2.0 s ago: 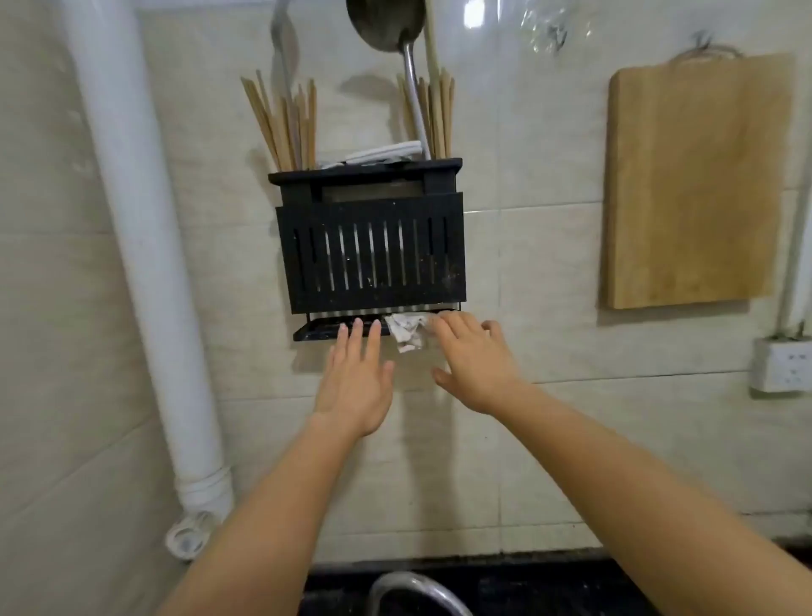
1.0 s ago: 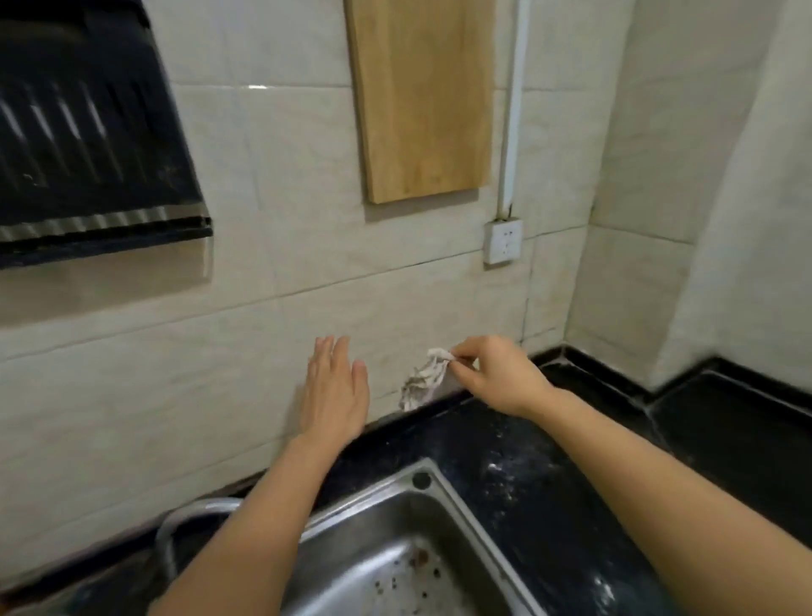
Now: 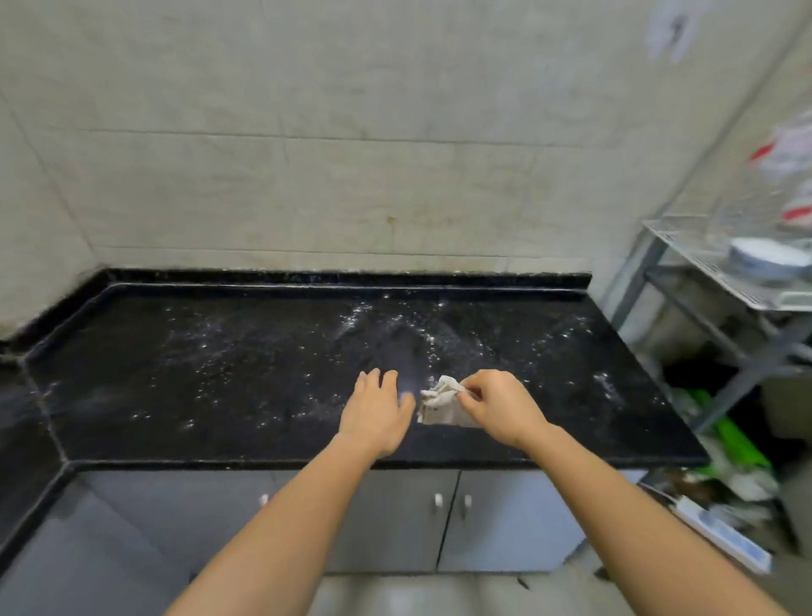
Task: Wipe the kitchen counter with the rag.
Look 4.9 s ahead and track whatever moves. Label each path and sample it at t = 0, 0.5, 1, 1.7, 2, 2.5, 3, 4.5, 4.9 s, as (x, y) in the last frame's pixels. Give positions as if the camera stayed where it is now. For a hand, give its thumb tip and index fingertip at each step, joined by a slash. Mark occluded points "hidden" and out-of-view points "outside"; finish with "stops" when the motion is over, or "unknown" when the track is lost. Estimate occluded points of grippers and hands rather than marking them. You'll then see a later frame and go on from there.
white rag: (443, 403) (556, 323) (588, 295) (598, 329) (582, 307) (576, 338) (575, 304) (491, 299) (556, 300)
left hand: (409, 387)/(392, 367) (519, 341)/(502, 332) (525, 342)/(508, 329) (527, 332)/(499, 323) (530, 328)/(498, 326) (522, 337)/(500, 322) stops
right hand: (462, 392)/(481, 408) (570, 327)/(582, 336) (607, 301)/(607, 302) (589, 331)/(594, 322) (572, 308)/(582, 299) (566, 343)/(557, 332) (565, 310)/(566, 300) (484, 310)/(473, 303) (547, 310)/(541, 301)

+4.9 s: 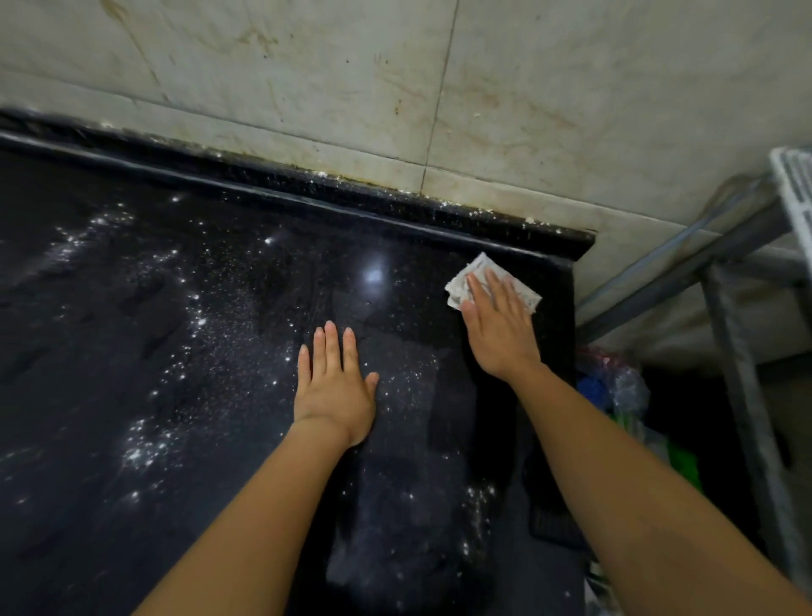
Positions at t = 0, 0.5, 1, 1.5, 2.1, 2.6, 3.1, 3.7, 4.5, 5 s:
white rag: (490, 290) (533, 428) outside (513, 436) outside (464, 386) (393, 566) (465, 364) (330, 507) (420, 313)
left hand: (370, 365)/(343, 323) (338, 561)/(301, 483) outside/(256, 562) outside/(258, 556) outside/(261, 555) outside/(257, 562) outside/(255, 560) (240, 560)/(166, 526) stops
right hand: (469, 302)/(473, 275) (508, 446)/(515, 404) outside (485, 459)/(489, 412) outside (442, 414)/(440, 372) outside/(360, 561) (442, 390)/(442, 350) (322, 558)/(294, 506) (397, 329)/(401, 297)

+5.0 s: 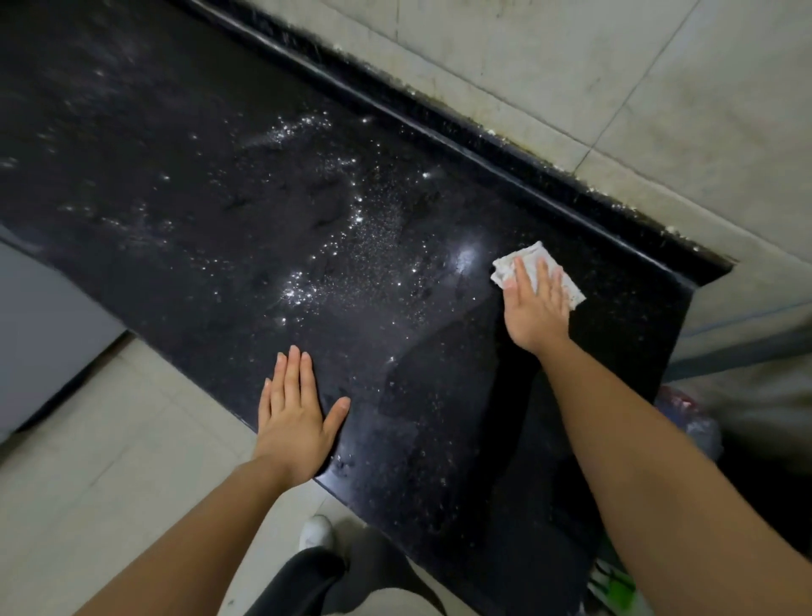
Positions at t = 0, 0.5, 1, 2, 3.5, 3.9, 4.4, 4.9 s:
white rag: (535, 277) (373, 313) (502, 247) (472, 337) (341, 435) (343, 410) (389, 336) (308, 347)
left hand: (343, 391)/(300, 348) (344, 393)/(301, 349) (344, 392)/(298, 349) (332, 393)/(300, 348) (241, 389)/(217, 343) (239, 389)/(216, 342) (232, 387)/(214, 337) (204, 329)/(157, 299)
right hand: (511, 282)/(522, 259) (351, 335)/(347, 302) (477, 251)/(489, 229) (443, 340)/(464, 313) (301, 438)/(334, 400) (307, 427)/(334, 383) (350, 339)/(376, 310) (281, 372)/(289, 332)

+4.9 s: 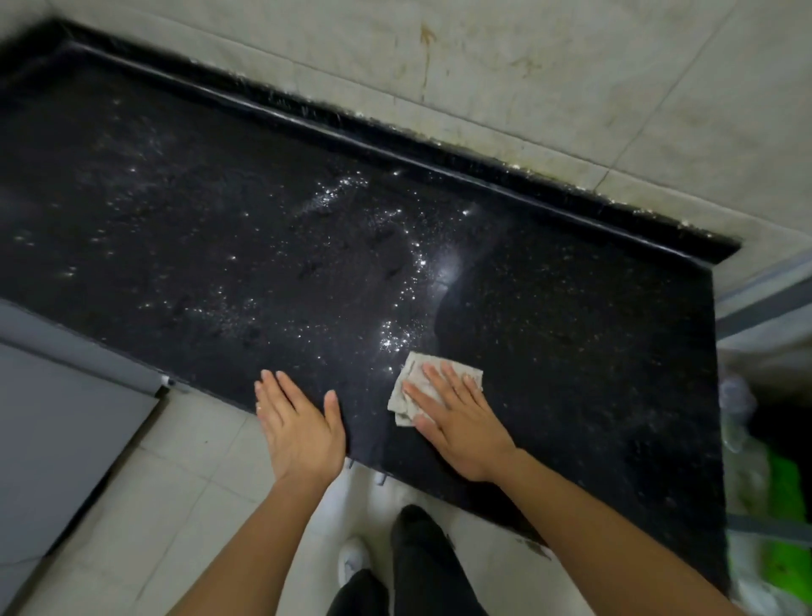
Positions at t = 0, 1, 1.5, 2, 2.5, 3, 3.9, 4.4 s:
white rag: (433, 389) (394, 342) (442, 270) (380, 301) (471, 337) (411, 428) (433, 469) (361, 374)
left hand: (326, 393)/(272, 375) (319, 372)/(260, 368) (318, 374)/(258, 368) (319, 373)/(259, 368) (319, 375)/(261, 369) (303, 388)/(262, 367) (270, 405)/(238, 374) (268, 403)/(237, 372)
right hand: (420, 416)/(405, 379) (380, 370)/(365, 337) (428, 288)/(421, 264) (359, 325)/(355, 293) (461, 363)/(449, 333) (407, 462)/(383, 425) (428, 508)/(401, 470) (347, 399)/(333, 368)

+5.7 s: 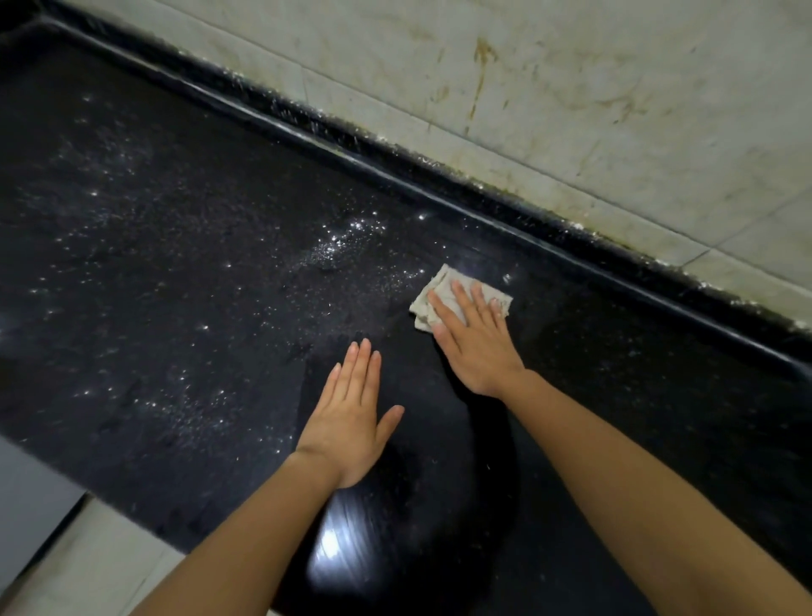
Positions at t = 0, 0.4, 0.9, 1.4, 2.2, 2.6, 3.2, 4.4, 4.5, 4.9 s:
white rag: (459, 301) (534, 304) (448, 270) (610, 309) (403, 214) (435, 239) (401, 207) (396, 288) (368, 302) (342, 310)
left hand: (398, 406)/(371, 347) (398, 404)/(370, 346) (402, 401)/(372, 344) (397, 399)/(369, 344) (396, 399)/(369, 344) (380, 389)/(369, 351) (205, 242)/(176, 208) stops
right hand: (437, 323)/(433, 289) (512, 323)/(512, 292) (424, 284)/(426, 257) (579, 297)/(599, 283) (379, 218)/(384, 200) (414, 248)/(423, 228) (374, 198)/(400, 184) (367, 296)/(384, 270) (340, 314)/(355, 283) (320, 331)/(325, 297)

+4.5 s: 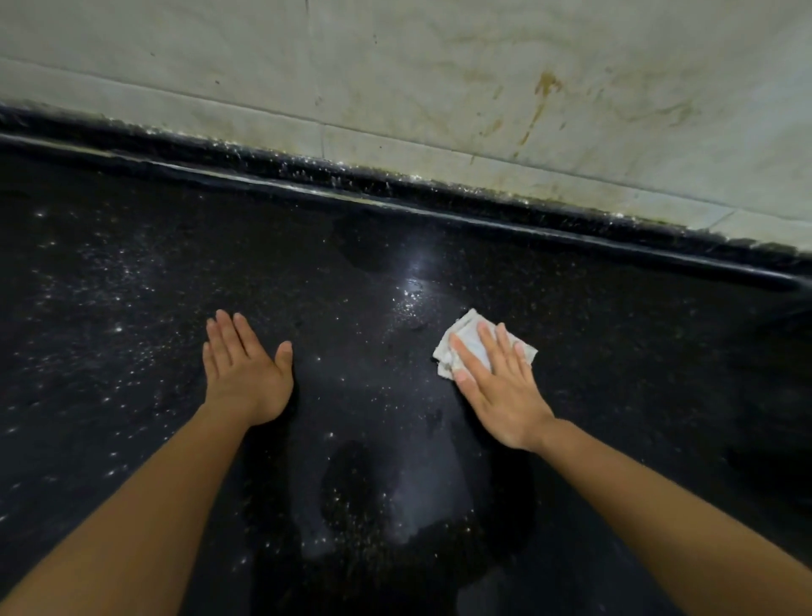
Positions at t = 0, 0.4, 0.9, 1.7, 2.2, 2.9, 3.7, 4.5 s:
white rag: (481, 348) (464, 365) (464, 263) (434, 268) (386, 330) (384, 231) (475, 263) (475, 441)
left hand: (288, 342)/(235, 316) (287, 341)/(234, 316) (285, 341)/(233, 315) (284, 339)/(232, 314) (284, 338)/(232, 312) (283, 338)/(230, 312) (284, 340)/(232, 314) (330, 546)/(263, 507)
right hand: (459, 369)/(454, 333) (455, 395)/(437, 357) (439, 273)/(442, 248) (417, 286)/(413, 255) (374, 361)/(357, 325) (356, 245)/(360, 219) (451, 279)/(457, 252) (458, 475)/(441, 427)

